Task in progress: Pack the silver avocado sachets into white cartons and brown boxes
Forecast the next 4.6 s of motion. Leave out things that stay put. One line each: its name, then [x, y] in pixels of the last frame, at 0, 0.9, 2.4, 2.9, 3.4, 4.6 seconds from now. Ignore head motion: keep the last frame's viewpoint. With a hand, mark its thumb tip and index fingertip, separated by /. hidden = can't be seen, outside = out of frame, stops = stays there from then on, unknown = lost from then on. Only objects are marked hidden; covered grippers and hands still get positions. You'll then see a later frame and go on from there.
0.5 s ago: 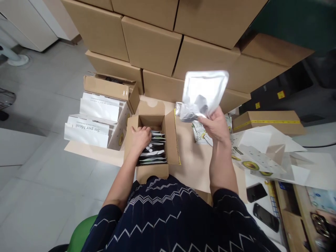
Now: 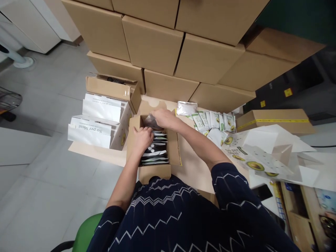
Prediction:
silver avocado sachet: [187, 108] [187, 108] [184, 106] [184, 120] [164, 114] hidden
left hand: [151, 132]/[152, 134] [151, 131]/[151, 123] [152, 131]/[153, 131] [152, 131]/[153, 131] [151, 132]/[153, 131] [137, 171]/[135, 180]
right hand: [156, 119]/[152, 119] [148, 127]/[147, 129] [172, 114]/[178, 108] [191, 127]/[191, 122] [170, 117]/[166, 115] [175, 124]/[177, 115]

